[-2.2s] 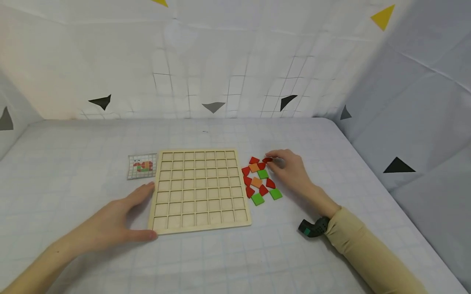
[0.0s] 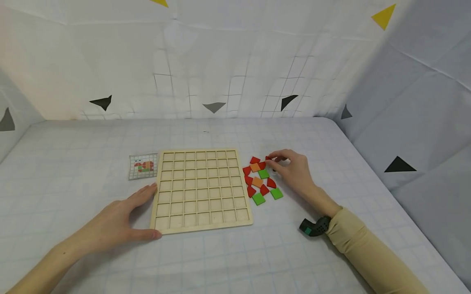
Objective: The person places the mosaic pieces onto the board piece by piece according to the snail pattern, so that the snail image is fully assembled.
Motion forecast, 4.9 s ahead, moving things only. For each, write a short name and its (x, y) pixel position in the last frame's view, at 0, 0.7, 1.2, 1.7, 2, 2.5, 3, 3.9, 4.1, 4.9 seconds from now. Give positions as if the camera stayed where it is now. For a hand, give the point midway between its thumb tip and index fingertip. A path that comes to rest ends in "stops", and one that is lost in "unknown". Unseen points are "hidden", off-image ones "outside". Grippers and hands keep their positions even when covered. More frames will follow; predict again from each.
red quarter-circle tile: (269, 158) (245, 164) (232, 166) (225, 167) stops
right hand: (272, 160) (249, 167) (235, 169) (228, 170) (228, 170) (228, 171) (229, 170) (240, 166) (251, 163) (267, 166)

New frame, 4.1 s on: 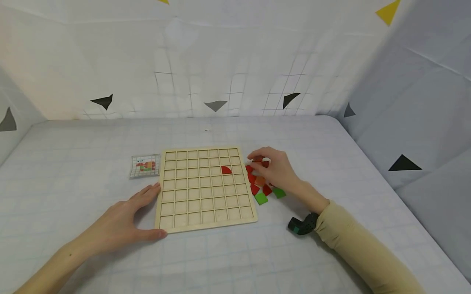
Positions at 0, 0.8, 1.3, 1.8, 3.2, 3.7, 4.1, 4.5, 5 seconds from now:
red quarter-circle tile: (265, 164) (265, 164) (266, 164) (266, 163) (233, 174) (230, 176) stops
right hand: (254, 162) (270, 165) (269, 165) (270, 164) (236, 176) stops

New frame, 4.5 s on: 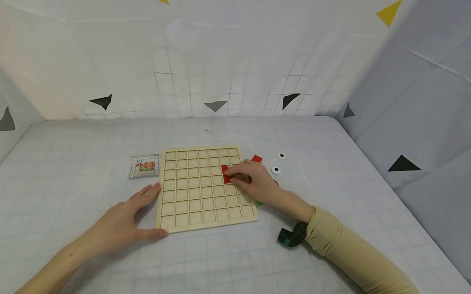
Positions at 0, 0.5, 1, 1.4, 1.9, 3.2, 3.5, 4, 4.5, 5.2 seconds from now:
orange square tile: (258, 166) (258, 166) (258, 166) (258, 166) (258, 164) (240, 169) (229, 171) (221, 170) (216, 170) (216, 170)
right hand: (233, 179) (234, 177) (237, 174) (262, 160) (264, 165) (247, 170) (235, 171) (227, 170) (222, 170) (223, 170)

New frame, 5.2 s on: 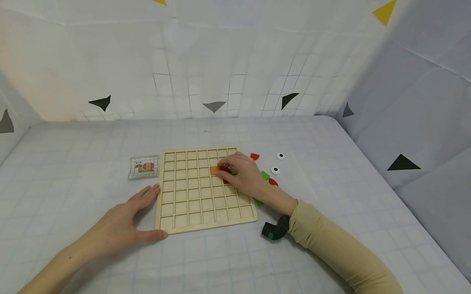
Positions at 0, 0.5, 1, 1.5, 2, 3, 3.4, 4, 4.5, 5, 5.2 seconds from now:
orange square tile: (259, 184) (259, 184) (259, 184) (259, 184) (259, 184) (259, 181) (260, 177) (260, 175) (260, 174) (243, 174) (237, 175)
right hand: (222, 170) (222, 170) (222, 171) (223, 170) (256, 166) (264, 182) (265, 179) (266, 177) (266, 175) (250, 176) (243, 177)

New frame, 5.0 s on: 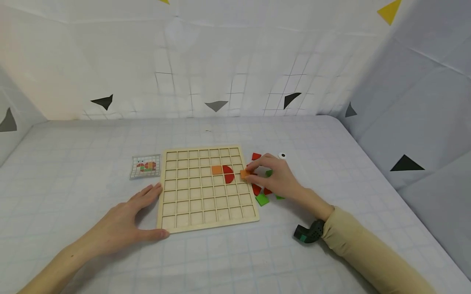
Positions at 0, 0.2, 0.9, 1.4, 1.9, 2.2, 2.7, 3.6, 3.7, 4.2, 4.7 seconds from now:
orange square tile: (245, 174) (239, 175) (224, 179) (220, 178) stops
right hand: (252, 176) (245, 177) (230, 180) (225, 180) (225, 180) (226, 180) (226, 181) (260, 163) (262, 164) (257, 169) (259, 167)

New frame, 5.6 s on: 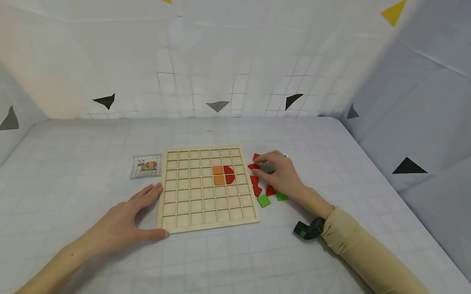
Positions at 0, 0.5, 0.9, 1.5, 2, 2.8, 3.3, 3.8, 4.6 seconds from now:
red quarter-circle tile: (253, 167) (253, 166) (235, 169) (215, 170) (208, 171) stops
right hand: (259, 168) (260, 166) (242, 169) (220, 170) (212, 170) (213, 170) (213, 170) (239, 159) (262, 158)

